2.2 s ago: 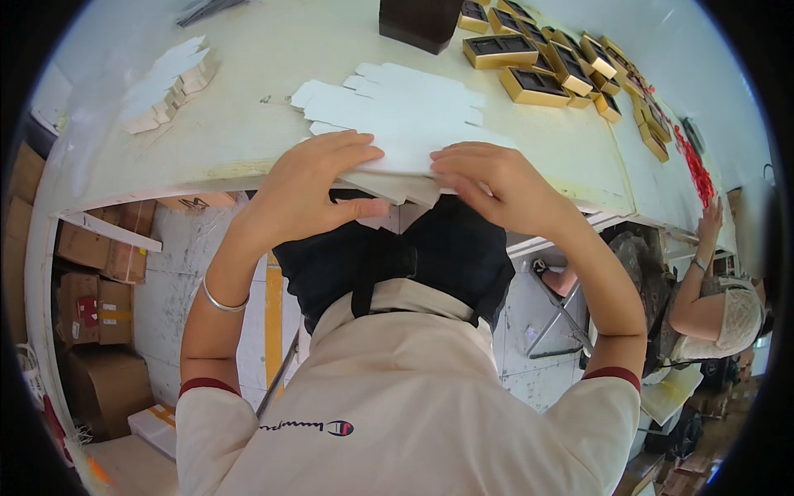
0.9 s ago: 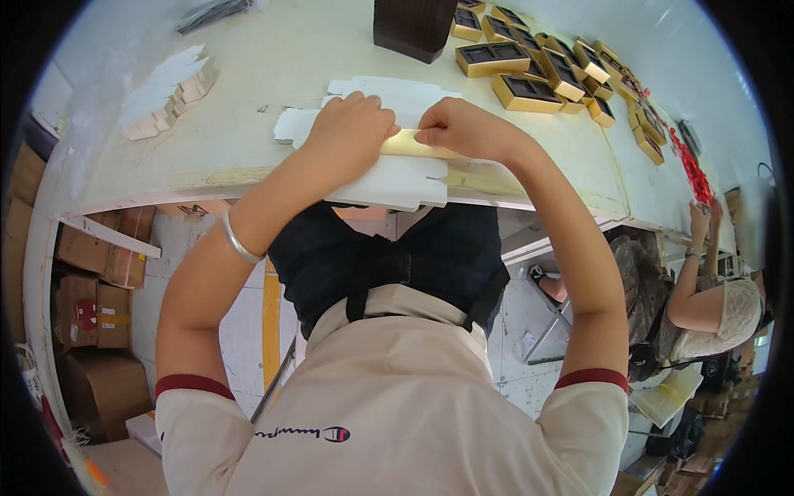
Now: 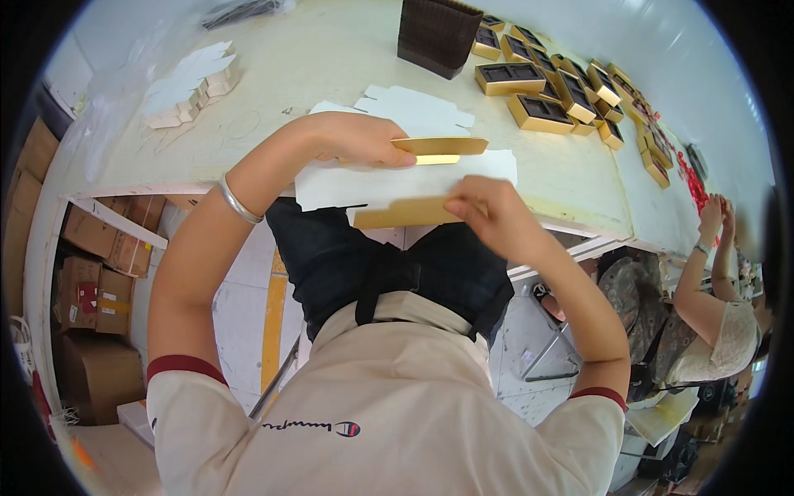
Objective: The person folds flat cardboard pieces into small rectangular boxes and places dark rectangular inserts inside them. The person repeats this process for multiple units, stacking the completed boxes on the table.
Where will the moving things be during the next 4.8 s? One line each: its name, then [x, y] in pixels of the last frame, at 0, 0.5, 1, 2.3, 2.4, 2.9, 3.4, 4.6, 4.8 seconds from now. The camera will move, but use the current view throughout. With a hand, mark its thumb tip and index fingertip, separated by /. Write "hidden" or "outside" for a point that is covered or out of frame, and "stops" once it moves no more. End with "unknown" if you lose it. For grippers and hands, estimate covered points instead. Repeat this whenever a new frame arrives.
gold and white cardboard box: [407, 184] [404, 179] [404, 169] [399, 160] [398, 158] [396, 160] [397, 155] [413, 120] [393, 139]
left hand: [412, 168]/[400, 160] [408, 168]/[415, 140] [392, 189]/[388, 173] [402, 212]/[396, 197] [401, 209]/[392, 199] [403, 202]/[387, 198] [396, 174]/[397, 152] [362, 137]/[367, 115] [395, 195]/[397, 163]
right hand: [451, 213]/[451, 199] [424, 219]/[421, 205] [406, 172]/[409, 173] [412, 206]/[416, 199] [413, 207]/[413, 197] [431, 235]/[413, 193] [418, 189]/[425, 161] [456, 152]/[456, 140] [428, 184]/[425, 174]

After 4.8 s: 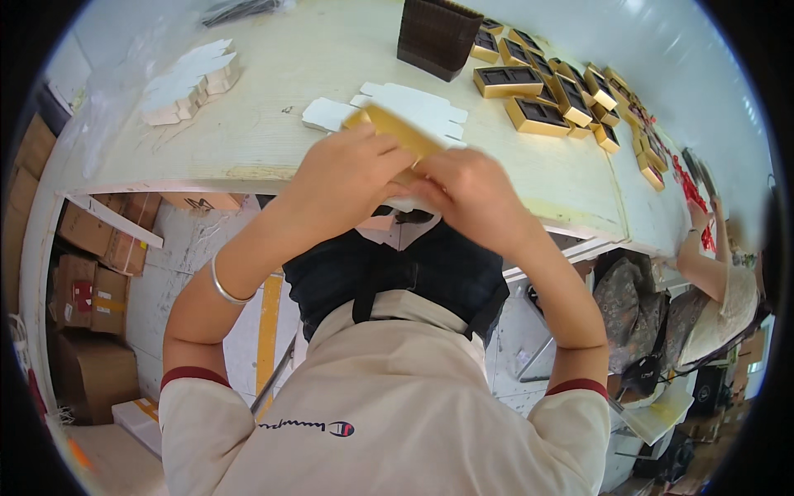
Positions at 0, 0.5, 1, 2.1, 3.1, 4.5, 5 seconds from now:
gold and white cardboard box: [395, 141] [403, 174] [392, 160] [393, 152] [419, 146] [425, 171] [420, 174]
dark plastic insert tray: hidden hidden hidden hidden hidden [437, 142] [424, 153]
left hand: [395, 197]/[398, 165] [382, 239]/[385, 206] [404, 207]/[394, 192] [402, 200]/[393, 194] [395, 173]/[385, 114] [394, 185]/[396, 125] [388, 182]/[407, 131]
right hand: [428, 186]/[425, 177] [439, 219]/[431, 196] [431, 225]/[417, 181] [409, 201]/[414, 197] [455, 20]/[457, 13] [473, 158]/[457, 110] [460, 189]/[442, 145]

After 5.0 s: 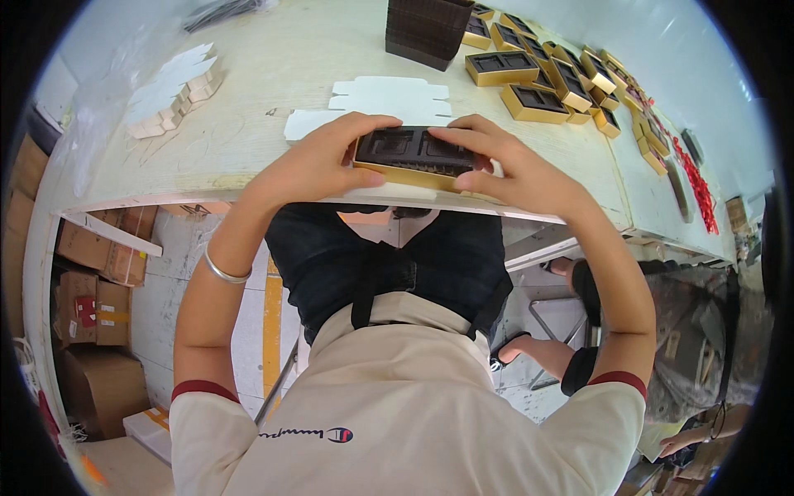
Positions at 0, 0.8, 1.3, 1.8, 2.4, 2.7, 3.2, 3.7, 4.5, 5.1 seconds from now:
gold and white cardboard box: [412, 171] [412, 173] [411, 168] [523, 66] [521, 54] stops
gold and white cardboard box: hidden hidden hidden [400, 143] [377, 152] [400, 164] [442, 186] [422, 166] [454, 123] [415, 196]
dark plastic insert tray: [416, 149] [418, 155] [416, 154] [527, 52] [521, 47] stops
stack of flat white box blanks: [385, 122] [385, 122] [385, 122] [385, 122] [384, 141] [406, 156] [408, 144] stops
left hand: [380, 179]/[397, 124] [413, 169]/[412, 114] [382, 172]/[400, 121] [501, 394]/[528, 365] outside outside [411, 183]/[404, 154] [391, 175]/[389, 162] [424, 133]/[404, 106] [411, 152]/[409, 141]
right hand: [456, 184]/[435, 137] [456, 174]/[437, 149] [431, 197]/[429, 153] [546, 77]/[541, 56] [404, 204]/[412, 150] [451, 212]/[446, 163] [465, 160]/[460, 155] [451, 197]/[447, 180] [469, 94]/[469, 103] [472, 223]/[464, 207]

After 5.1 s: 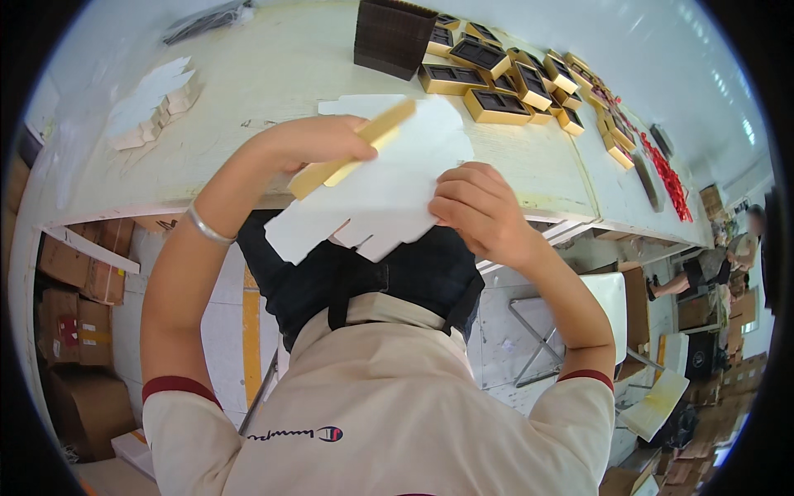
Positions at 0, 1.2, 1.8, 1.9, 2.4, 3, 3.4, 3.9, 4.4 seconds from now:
gold and white cardboard box: [372, 180] [360, 178] [388, 155] [382, 157] [387, 153] [384, 157] [381, 147] [393, 146] [387, 161]
left hand: [377, 157]/[376, 148] [361, 196]/[350, 183] [359, 218]/[371, 176] [344, 212]/[364, 178] [389, 198]/[380, 185] [384, 162]/[376, 169] [390, 179]/[385, 165] [332, 159]/[342, 144] [365, 210]/[355, 191]
right hand: [436, 219]/[427, 204] [375, 180]/[379, 174] [403, 207]/[406, 184] [401, 204]/[409, 186] [396, 190]/[409, 180] [397, 179]/[402, 143] [396, 189]/[397, 168] [454, 147]/[451, 135] [436, 191]/[420, 169]

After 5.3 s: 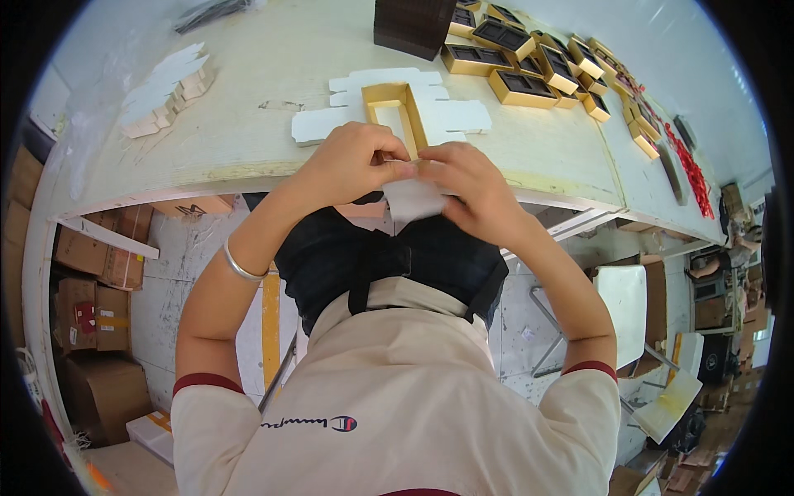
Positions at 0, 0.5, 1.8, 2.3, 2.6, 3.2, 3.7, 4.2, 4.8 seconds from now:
gold and white cardboard box: [397, 124] [394, 126] [392, 127] [402, 133] [421, 148] [415, 154] [407, 151] [405, 140] [523, 71]
dark plastic insert tray: hidden hidden hidden [438, 89] [449, 132] [417, 141] [410, 139] [406, 132] [527, 63]
left hand: [407, 167]/[400, 162] [403, 145]/[397, 128] [369, 158]/[366, 101] [376, 164]/[373, 100] [401, 169]/[403, 101] [408, 172]/[407, 108] [412, 171]/[413, 111] [394, 168]/[406, 102] [369, 176]/[379, 113]
right hand: [433, 197]/[420, 164] [415, 168]/[411, 150] [437, 1]/outside [462, 47]/[469, 70] [464, 101]/[474, 117] [459, 155]/[447, 137] [445, 163]/[432, 142] [399, 185]/[418, 122] [526, 95]/[538, 57]

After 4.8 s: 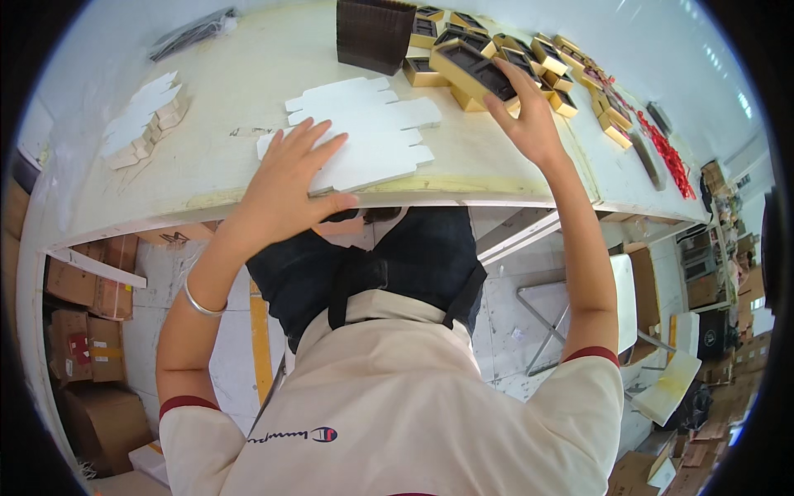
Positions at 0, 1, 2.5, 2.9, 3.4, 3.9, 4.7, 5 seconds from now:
gold and white cardboard box: [474, 77] [365, 162] [479, 87] [486, 74] stops
gold and white cardboard box: [351, 134] [351, 134] [347, 134] [346, 150] [353, 145] [354, 149] [357, 118] [339, 155]
dark plastic insert tray: [478, 68] [368, 172] [481, 75] [487, 67] stops
stack of flat white box blanks: [351, 138] [351, 138] [347, 138] [346, 153] [349, 150] [349, 150] [349, 150] hidden
left hand: [335, 195]/[339, 134] [330, 177]/[308, 140] [351, 193]/[342, 139] [336, 216]/[336, 174] [332, 172]/[329, 161] [337, 175]/[330, 166] [342, 123]/[334, 102] [322, 112]/[327, 104]
right hand: [482, 99]/[492, 61] [425, 136]/[412, 106] [501, 70]/[495, 78] [409, 172]/[410, 137] [390, 157]/[390, 152] [383, 170]/[374, 159] [356, 115]/[360, 119] [408, 176]/[395, 135]

